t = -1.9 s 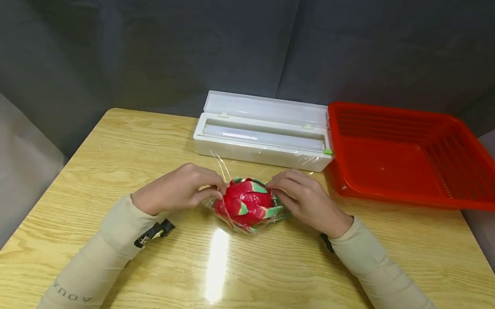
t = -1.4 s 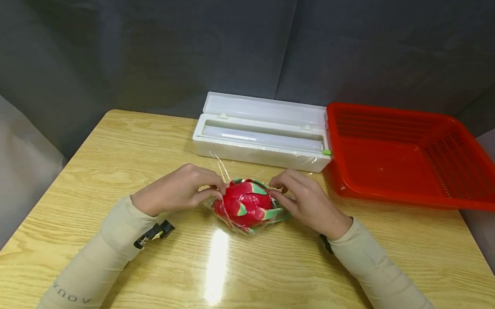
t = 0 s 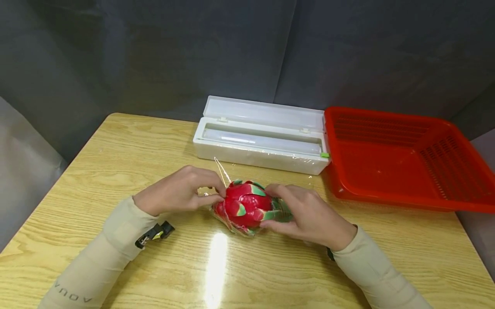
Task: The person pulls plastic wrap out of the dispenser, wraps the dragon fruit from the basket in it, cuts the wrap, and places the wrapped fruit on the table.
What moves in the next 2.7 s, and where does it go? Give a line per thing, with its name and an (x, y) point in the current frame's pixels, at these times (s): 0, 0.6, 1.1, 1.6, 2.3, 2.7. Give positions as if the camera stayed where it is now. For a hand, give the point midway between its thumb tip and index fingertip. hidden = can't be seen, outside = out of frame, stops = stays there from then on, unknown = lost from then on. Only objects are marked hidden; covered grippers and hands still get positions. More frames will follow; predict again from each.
left hand: (230, 200) (228, 203) (229, 202) (232, 204) (241, 197) (241, 197)

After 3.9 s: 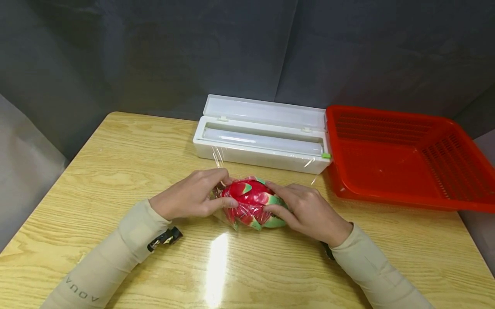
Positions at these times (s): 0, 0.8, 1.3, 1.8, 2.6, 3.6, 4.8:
red and green dragon fruit: (252, 203) (253, 204) (253, 204) (253, 205) (254, 207) (254, 210) (254, 214)

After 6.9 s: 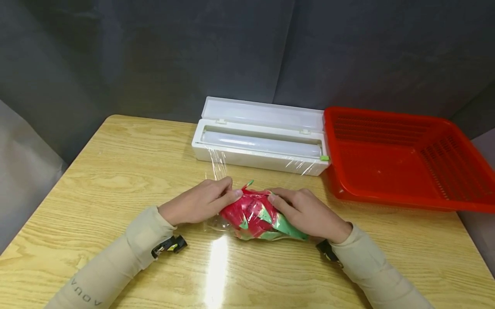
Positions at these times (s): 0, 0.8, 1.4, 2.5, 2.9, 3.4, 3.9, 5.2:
left hand: (241, 197) (240, 196) (240, 193) (245, 204) (238, 213) (240, 205) (235, 208) (232, 201)
right hand: (272, 193) (282, 190) (270, 212) stops

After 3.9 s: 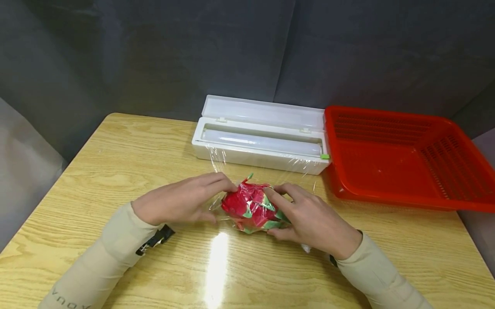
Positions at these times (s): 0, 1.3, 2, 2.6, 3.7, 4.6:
left hand: (235, 206) (232, 200) (232, 198) (233, 199) (244, 203) (245, 196)
right hand: (272, 212) (272, 212) (272, 211) (273, 211) (274, 204) (278, 197)

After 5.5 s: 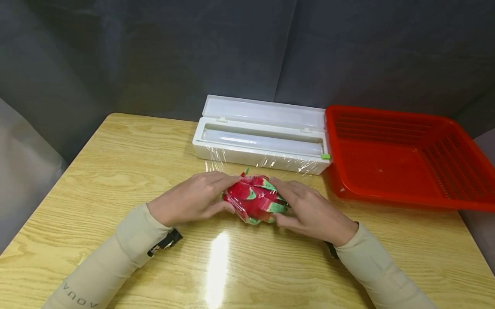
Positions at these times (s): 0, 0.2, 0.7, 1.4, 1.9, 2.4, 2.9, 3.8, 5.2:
red and green dragon fruit: (256, 199) (256, 200) (256, 202) (257, 204) (258, 205) (258, 206) (258, 207) (258, 210) (259, 215)
right hand: (278, 195) (278, 196) (279, 197) (280, 198) (280, 199) (281, 200) (281, 202) (281, 204) (281, 208)

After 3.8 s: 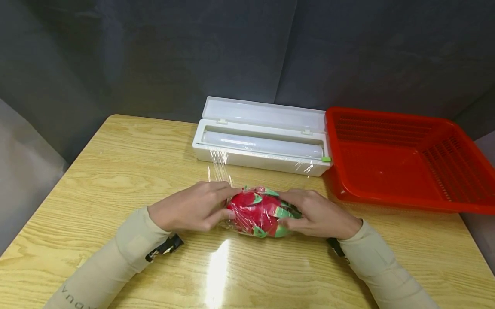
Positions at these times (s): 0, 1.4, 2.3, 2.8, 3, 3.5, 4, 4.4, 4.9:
red and green dragon fruit: (258, 213) (259, 218) (260, 221) (260, 223) (260, 224) (260, 225) stops
left hand: (249, 202) (248, 205) (249, 208) (248, 212) stops
right hand: (281, 207) (281, 210) (280, 213) (281, 216) (280, 215) (280, 217) stops

